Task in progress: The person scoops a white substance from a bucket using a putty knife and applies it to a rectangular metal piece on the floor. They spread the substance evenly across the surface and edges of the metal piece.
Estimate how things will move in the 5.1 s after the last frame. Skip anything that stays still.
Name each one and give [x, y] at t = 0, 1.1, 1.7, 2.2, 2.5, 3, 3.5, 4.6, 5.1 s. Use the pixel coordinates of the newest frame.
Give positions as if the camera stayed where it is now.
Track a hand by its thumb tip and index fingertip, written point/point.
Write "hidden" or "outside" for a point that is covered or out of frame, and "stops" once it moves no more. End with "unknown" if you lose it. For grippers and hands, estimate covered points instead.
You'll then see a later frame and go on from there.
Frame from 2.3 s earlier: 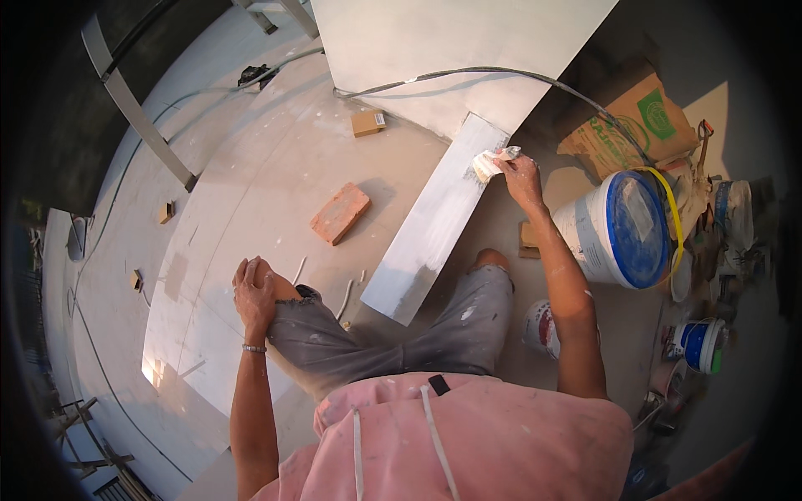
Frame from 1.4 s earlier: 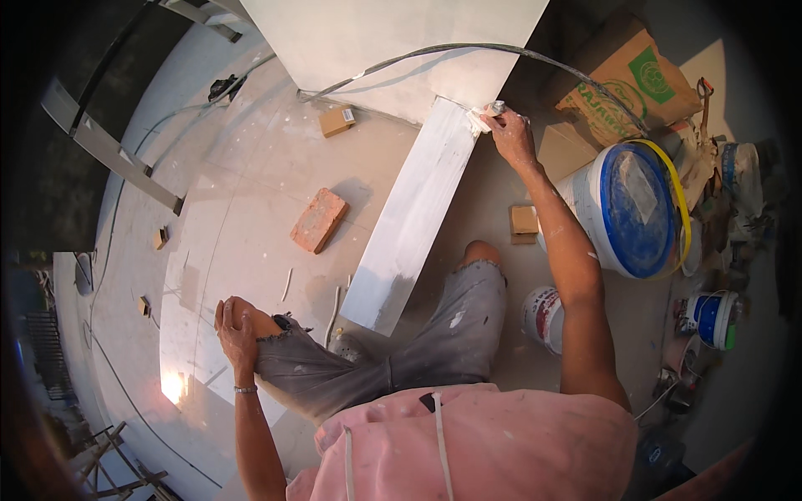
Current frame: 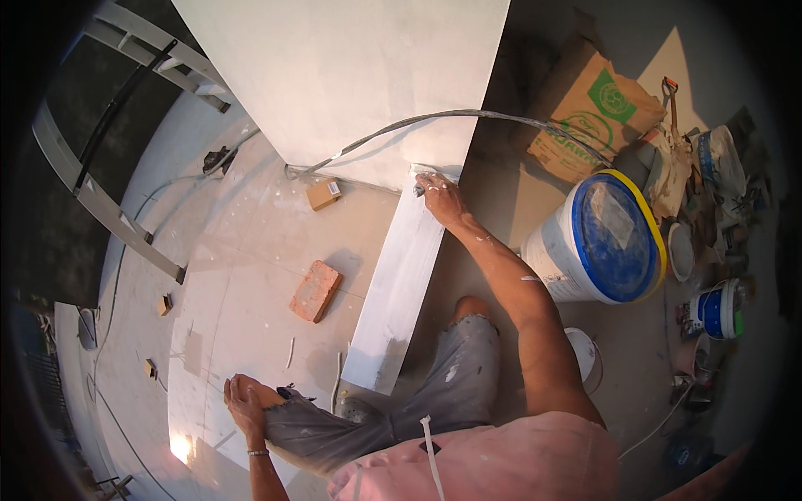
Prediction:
paintbrush coated in white paint: [424, 179] [451, 216] [461, 190] [468, 191] [443, 236] [413, 304] [452, 196] [427, 184] [417, 185]
left hand: [248, 389]/[235, 376] [248, 383]/[236, 371] [251, 380]/[238, 367] [249, 379]/[238, 367] [249, 379]/[237, 367] [253, 373]/[240, 361] [254, 375]/[241, 362] stops
right hand: [427, 188]/[417, 177] [452, 221]/[452, 214] [467, 193]/[463, 185] [468, 198]/[468, 192] [447, 236]/[445, 227] [416, 316]/[411, 306] [446, 198]/[449, 194] [427, 191]/[418, 179] [428, 191]/[413, 182]

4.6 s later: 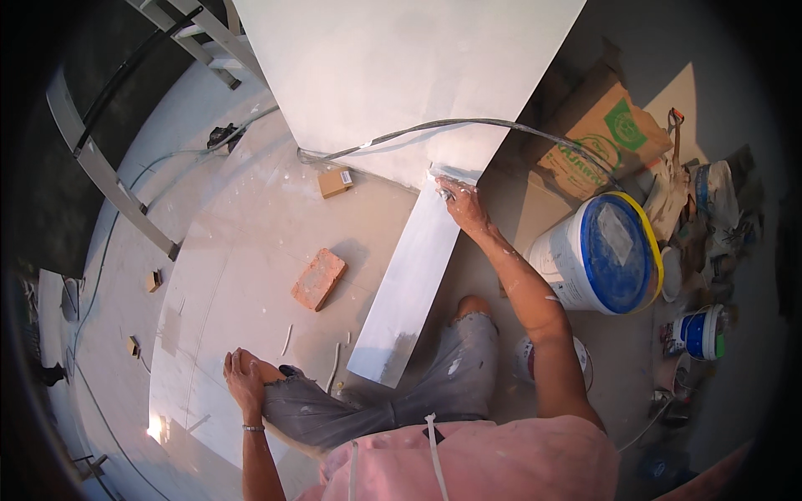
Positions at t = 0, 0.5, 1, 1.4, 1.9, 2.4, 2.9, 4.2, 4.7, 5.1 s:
paintbrush coated in white paint: [445, 184] [434, 184] [451, 230] [405, 386] [406, 342] [440, 314] [426, 327] [397, 342] [417, 274] [369, 368]
left hand: [251, 365]/[238, 351] [248, 366]/[235, 352] [252, 360]/[239, 346] [258, 353]/[243, 339] [259, 355]/[246, 337] [264, 353]/[251, 333] [268, 354]/[255, 334] [400, 278]/[389, 269] [380, 281]/[364, 275] [377, 275]/[363, 271]
right hand: [445, 191]/[437, 178] [444, 191]/[431, 180] [455, 244]/[451, 232] [404, 391]/[403, 382] [413, 356]/[406, 346] [436, 326]/[436, 316] [426, 336]/[426, 329] [391, 347]/[393, 340] [406, 278]/[408, 271] [375, 374]/[357, 365]

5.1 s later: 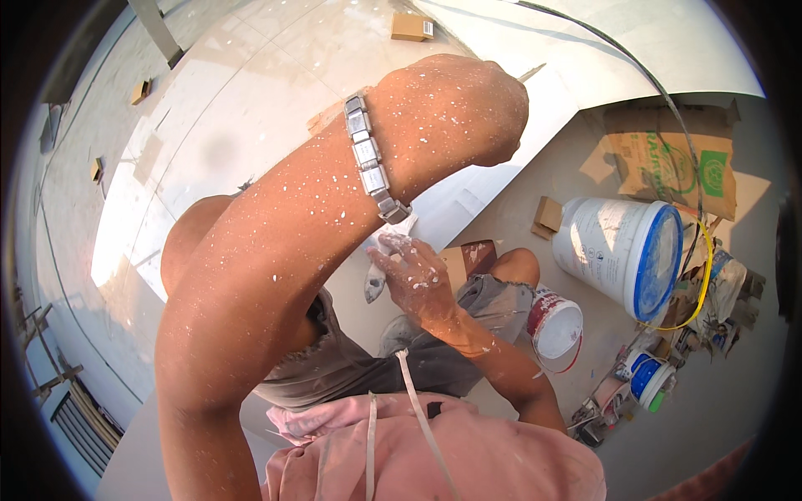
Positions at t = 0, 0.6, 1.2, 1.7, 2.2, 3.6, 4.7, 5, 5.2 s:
paintbrush coated in white paint: [387, 250] [570, 91] [534, 112] [533, 79] [489, 131] [510, 160] [569, 121] [559, 122] [473, 219]
left hand: [493, 133]/[465, 119] [486, 136]/[464, 111] [455, 115]/[466, 108] [483, 160]/[476, 145] [490, 149]/[473, 128] [488, 155]/[471, 129] [483, 134]/[461, 109] [488, 140]/[464, 118] [481, 128]/[458, 106]
right hand: [391, 261]/[376, 242] [557, 91]/[561, 83] [534, 126]/[532, 99] [531, 89]/[530, 71] [498, 132]/[500, 116] [512, 165]/[513, 148] [569, 130]/[571, 114] [559, 136]/[560, 121] [473, 239]/[471, 217]

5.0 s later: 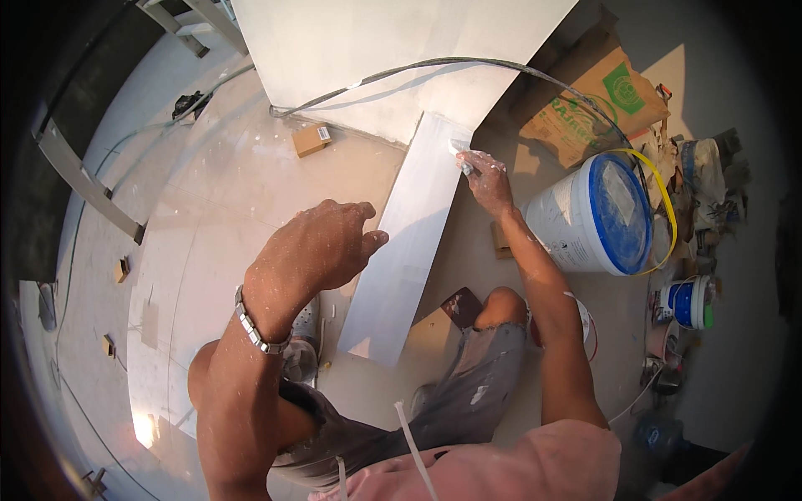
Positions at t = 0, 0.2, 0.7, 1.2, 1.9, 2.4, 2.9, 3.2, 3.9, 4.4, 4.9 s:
paintbrush coated in white paint: [461, 158] [425, 286] [445, 247] [424, 332] [457, 149] [395, 326] [444, 128] [403, 259] [440, 233] [435, 320] [410, 405]
left hand: [377, 234]/[359, 222] [367, 228]/[350, 215] [378, 225]/[358, 207] [380, 225]/[360, 208] [392, 237]/[375, 232] [374, 207]/[357, 193] [371, 228]/[356, 215] [353, 212]/[346, 202] [344, 202]/[351, 202] [349, 189]/[349, 186] [362, 182]/[347, 178]
right hand: [468, 169]/[461, 156] [434, 302]/[421, 286] [455, 270]/[443, 248] [438, 350]/[423, 331] [459, 162]/[449, 146] [409, 349]/[396, 327] [442, 132]/[433, 122] [398, 253]/[387, 238] [444, 251]/[440, 236] [438, 343]/[432, 321] [418, 424]/[408, 405]

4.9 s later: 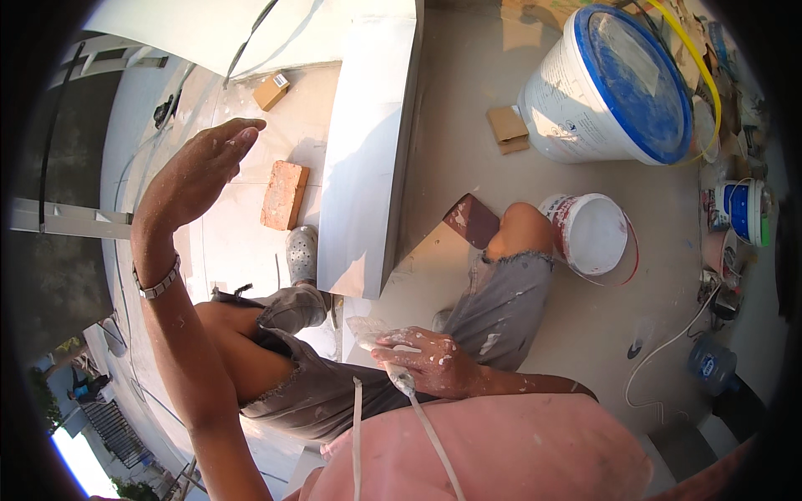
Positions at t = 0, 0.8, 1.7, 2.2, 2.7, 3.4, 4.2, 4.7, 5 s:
paintbrush coated in white paint: [383, 348] [406, 62] [409, 78] [420, 326] [546, 267] [607, 236] [580, 229] [597, 222] [593, 230]
left hand: [245, 131]/[252, 128] [326, 355]/[307, 365] [403, 364]/[390, 372] [397, 365]/[389, 374] [390, 368]/[384, 378] [360, 353]/[354, 367] [364, 353]/[363, 368] stops
right hand: [399, 368]/[375, 350] [410, 72]/[406, 56] [413, 92]/[409, 75] [430, 336]/[416, 320] [557, 267]/[570, 256] [600, 241]/[610, 232] [581, 237]/[582, 228] [593, 233]/[596, 218] [591, 236]/[593, 221]

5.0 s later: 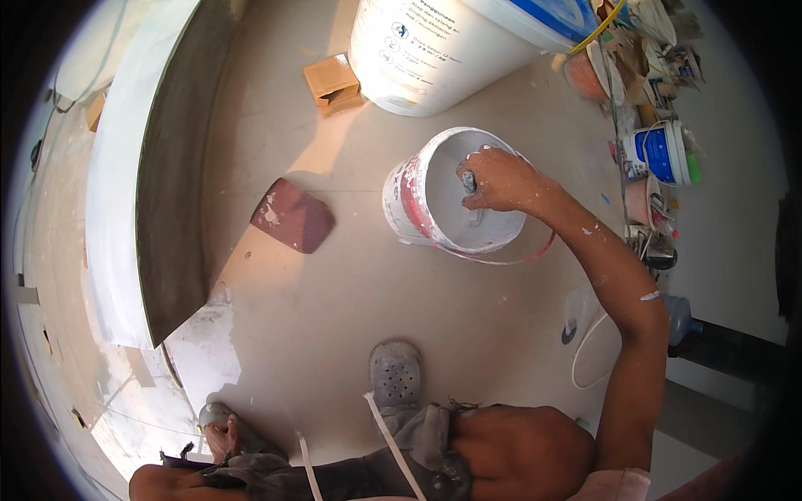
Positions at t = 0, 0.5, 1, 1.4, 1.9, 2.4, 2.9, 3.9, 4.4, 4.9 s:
paintbrush coated in white paint: [471, 193] [463, 192] [482, 173] [484, 164] [498, 170] [622, 165] [379, 308] [309, 376] [262, 391] [179, 359]
longer white cable offcut: [161, 345] [161, 345] [161, 345] [161, 345] [161, 345] [161, 345] [161, 345] [129, 361] stops
left hand: [228, 407]/[235, 425] [228, 408]/[236, 426] [226, 405]/[235, 423] [228, 406]/[237, 424] [232, 410]/[243, 427] [243, 418]/[254, 428] [268, 367]/[270, 341] [169, 316]/[160, 300] [174, 345]/[163, 332] [261, 491]/[256, 492]
right hand: [470, 202]/[469, 181] [462, 203]/[462, 186] [478, 193]/[478, 169] [493, 181]/[482, 167] [500, 187]/[508, 174] [629, 136]/[621, 135] [395, 270]/[396, 256] [303, 363]/[302, 357] [273, 408]/[253, 382] [186, 363]/[173, 358]

